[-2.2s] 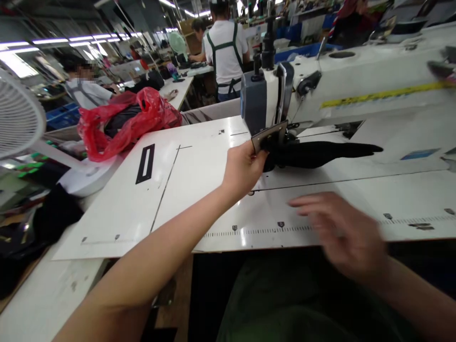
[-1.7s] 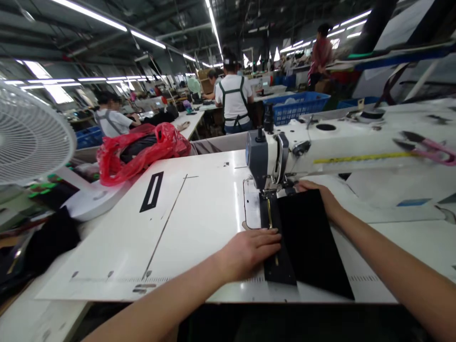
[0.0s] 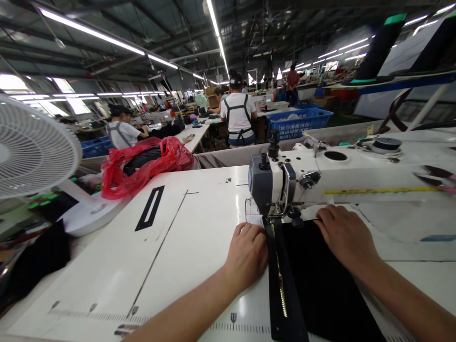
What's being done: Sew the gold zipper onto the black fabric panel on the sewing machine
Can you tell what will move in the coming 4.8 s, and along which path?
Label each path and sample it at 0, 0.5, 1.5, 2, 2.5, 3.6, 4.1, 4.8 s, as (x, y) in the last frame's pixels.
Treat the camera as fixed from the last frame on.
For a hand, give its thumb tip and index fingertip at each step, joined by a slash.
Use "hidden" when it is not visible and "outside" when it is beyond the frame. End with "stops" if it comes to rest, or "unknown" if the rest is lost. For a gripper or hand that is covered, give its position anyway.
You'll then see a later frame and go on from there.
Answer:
black fabric panel with gold zipper and slotted trim: (313, 283) (311, 275) (313, 274) (310, 263) (311, 262) (311, 264) (314, 264) (311, 255)
left hand: (266, 246)/(269, 244) (271, 247)/(276, 241) (271, 246)/(274, 240) (271, 243)/(274, 238) (270, 256)/(277, 244) (282, 292)/(282, 293) (284, 283)/(283, 260) (282, 271)/(280, 255)
right hand: (314, 220)/(315, 223) (283, 245)/(274, 230) (284, 245)/(274, 230) (284, 242)/(274, 229) (285, 262)/(281, 254) (296, 296)/(289, 305) (297, 308)/(285, 294) (288, 265)/(278, 242)

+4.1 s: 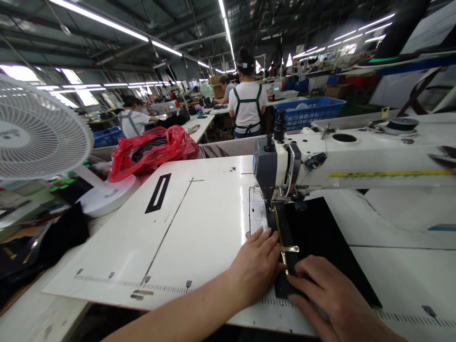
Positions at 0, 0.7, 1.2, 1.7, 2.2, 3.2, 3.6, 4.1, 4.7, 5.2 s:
black fabric panel with gold zipper and slotted trim: (315, 245) (312, 238) (310, 228) (307, 221) (304, 216) (308, 217) (306, 215) (307, 215) (306, 215) (304, 212)
left hand: (284, 262)/(284, 242) (283, 252)/(282, 237) (278, 236)/(278, 230) (274, 225)/(277, 222) (272, 219)/(270, 222) (273, 221)/(278, 219) (263, 248)/(277, 233) (273, 231)/(276, 233) (274, 223)/(276, 226) (272, 229)/(276, 220)
right hand: (296, 282)/(285, 270) (289, 246)/(280, 226) (287, 234)/(278, 216) (284, 224)/(277, 211) (282, 213)/(277, 213) (282, 204)/(285, 210) (282, 235)/(276, 226) (286, 234)/(276, 225) (286, 226)/(274, 220) (289, 228)/(276, 219)

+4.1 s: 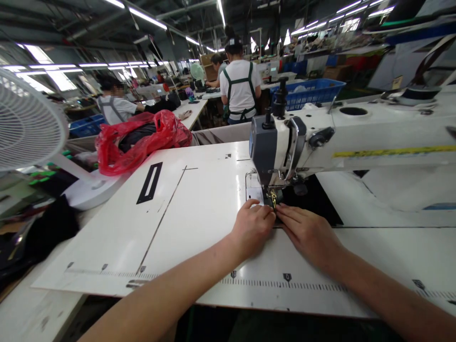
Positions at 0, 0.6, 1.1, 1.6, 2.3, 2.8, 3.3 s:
black fabric panel with gold zipper and slotted trim: (306, 199) (305, 200) (303, 197) (302, 194) (298, 193) (300, 191) (302, 191)
left hand: (271, 217)/(274, 219) (273, 209)/(274, 212) (270, 215)/(274, 206) (269, 208)/(274, 206) (268, 203)/(271, 204) stops
right hand: (284, 220)/(275, 211) (285, 211)/(273, 206) (287, 214)/(275, 205) (292, 207)/(274, 202) (288, 203)/(274, 197) stops

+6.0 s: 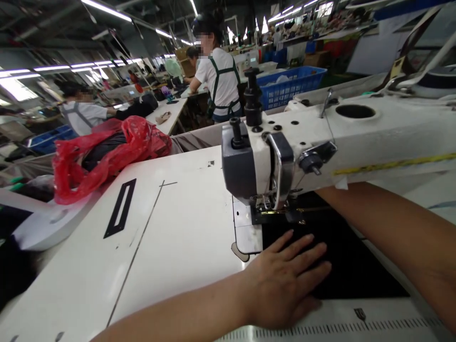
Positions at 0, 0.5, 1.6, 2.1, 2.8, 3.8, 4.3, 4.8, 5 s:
black fabric panel with gold zipper and slotted trim: (319, 237) (314, 247) (309, 239) (311, 234) (309, 230) (340, 278) (362, 305) outside outside
left hand: (324, 305)/(333, 265) (260, 236)/(265, 228) (259, 225)/(261, 224) (258, 220)/(261, 218) (256, 216)/(259, 217) (256, 276)/(269, 264) (262, 304)/(288, 273) outside outside

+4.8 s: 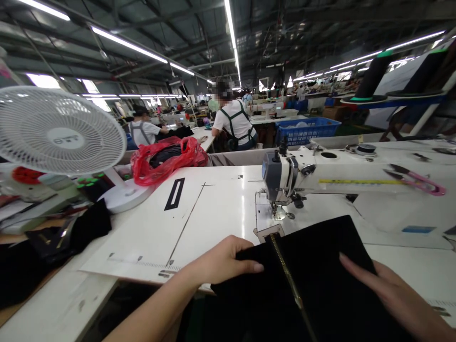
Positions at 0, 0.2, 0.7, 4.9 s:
black fabric panel with gold zipper and slotted trim: (303, 285) (281, 280) (259, 282) hidden
left hand: (263, 270)/(259, 271) (245, 263)/(239, 265) (228, 257)/(226, 258) unknown
right hand: (344, 249)/(327, 245) (321, 244)/(309, 248) (282, 233)/(279, 234) unknown

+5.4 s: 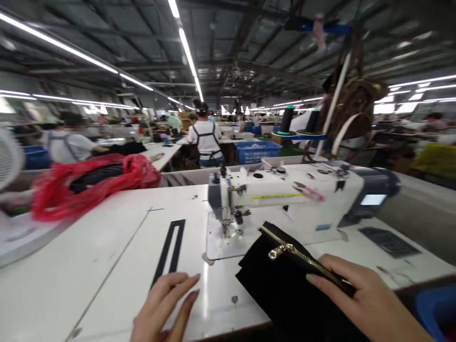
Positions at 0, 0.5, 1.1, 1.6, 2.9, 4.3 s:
black fabric panel with gold zipper: (296, 290) (237, 300) (246, 289) (233, 284) (239, 275) (237, 273)
right hand: (312, 275)/(329, 291) (255, 275)/(260, 278) (227, 242)/(234, 252) (237, 239)/(242, 233) (255, 267)/(255, 251) (231, 291)/(231, 254)

